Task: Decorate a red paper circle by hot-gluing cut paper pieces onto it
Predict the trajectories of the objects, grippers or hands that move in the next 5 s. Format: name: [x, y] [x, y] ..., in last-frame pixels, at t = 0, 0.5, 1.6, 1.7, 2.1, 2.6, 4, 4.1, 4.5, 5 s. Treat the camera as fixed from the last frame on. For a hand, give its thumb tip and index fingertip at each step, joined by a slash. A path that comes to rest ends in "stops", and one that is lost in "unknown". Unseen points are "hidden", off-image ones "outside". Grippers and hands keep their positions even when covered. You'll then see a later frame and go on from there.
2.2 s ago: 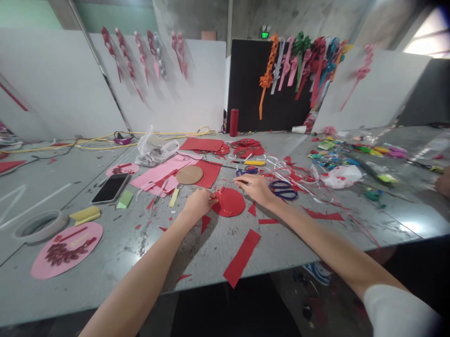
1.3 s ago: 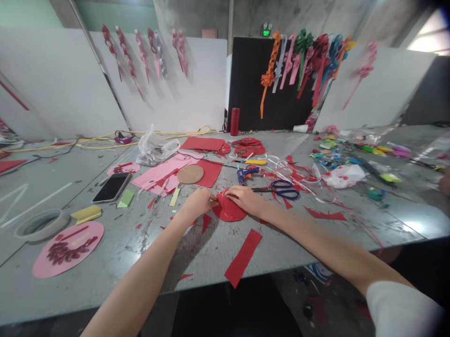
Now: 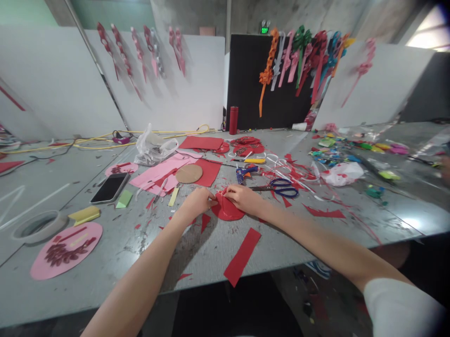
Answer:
left hand: [215, 202]/[217, 203] [215, 202]/[217, 201] [216, 202]/[216, 203] [216, 201]/[217, 201] [215, 200]/[216, 200] [216, 198]/[216, 192] stops
right hand: [228, 198]/[224, 200] [230, 199]/[225, 201] [246, 179]/[244, 170] [245, 178]/[243, 170] [248, 178]/[246, 171] [246, 172]/[249, 167] [240, 179]/[240, 174] stops

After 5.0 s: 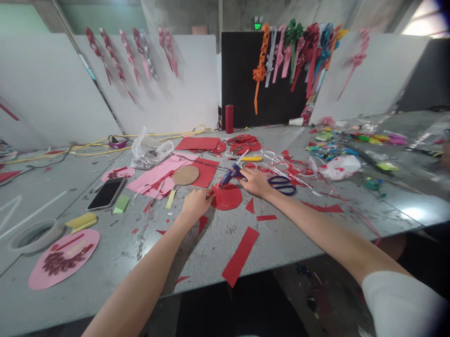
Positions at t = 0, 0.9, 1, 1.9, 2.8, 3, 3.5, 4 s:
blue hot glue gun: [232, 174] [234, 174] [234, 174] [235, 174] [241, 167] [240, 167] [239, 169] [238, 171]
left hand: [213, 196]/[213, 193] [212, 196]/[213, 192] [213, 196]/[213, 192] [212, 196]/[213, 192] [211, 193]/[212, 191] [208, 191]/[208, 188] [199, 189]/[199, 188] [175, 186]/[175, 185]
right hand: [238, 178]/[237, 172] [240, 178]/[238, 174] [240, 178]/[238, 174] [241, 177]/[239, 173] [243, 172]/[242, 162] [244, 171]/[241, 162] [243, 172]/[240, 164] [242, 175]/[239, 166]

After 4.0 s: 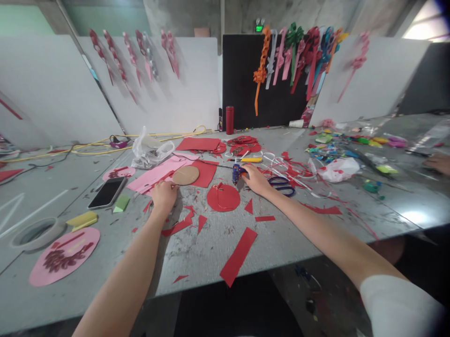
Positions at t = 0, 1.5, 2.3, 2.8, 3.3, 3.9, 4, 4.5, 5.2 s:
blue hot glue gun: [238, 172] [242, 171] [242, 171] [242, 171] [242, 171] [242, 171] [242, 171] [241, 173] [244, 164]
left hand: [175, 186]/[175, 185] [222, 189]/[219, 187] [210, 194]/[212, 193] stops
right hand: [242, 175]/[238, 167] [223, 192]/[219, 190] [226, 192]/[223, 192] [224, 192]/[221, 192] [225, 196]/[220, 191] [225, 195]/[219, 192] [224, 196]/[219, 192] [251, 171]/[245, 162] [247, 169]/[246, 162]

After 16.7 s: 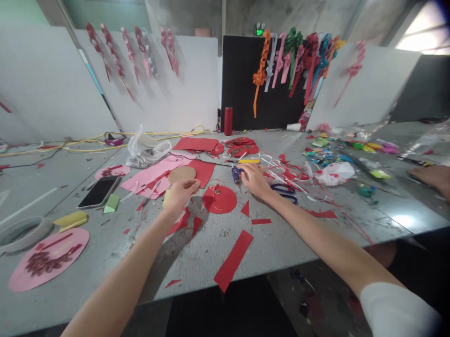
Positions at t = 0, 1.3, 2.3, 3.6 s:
left hand: [202, 182]/[200, 183] [205, 192]/[209, 189] [205, 197]/[208, 195] [205, 197]/[209, 194]
right hand: [242, 174]/[236, 169] [222, 192]/[218, 191] [219, 194]/[216, 193] [223, 197]/[215, 194]

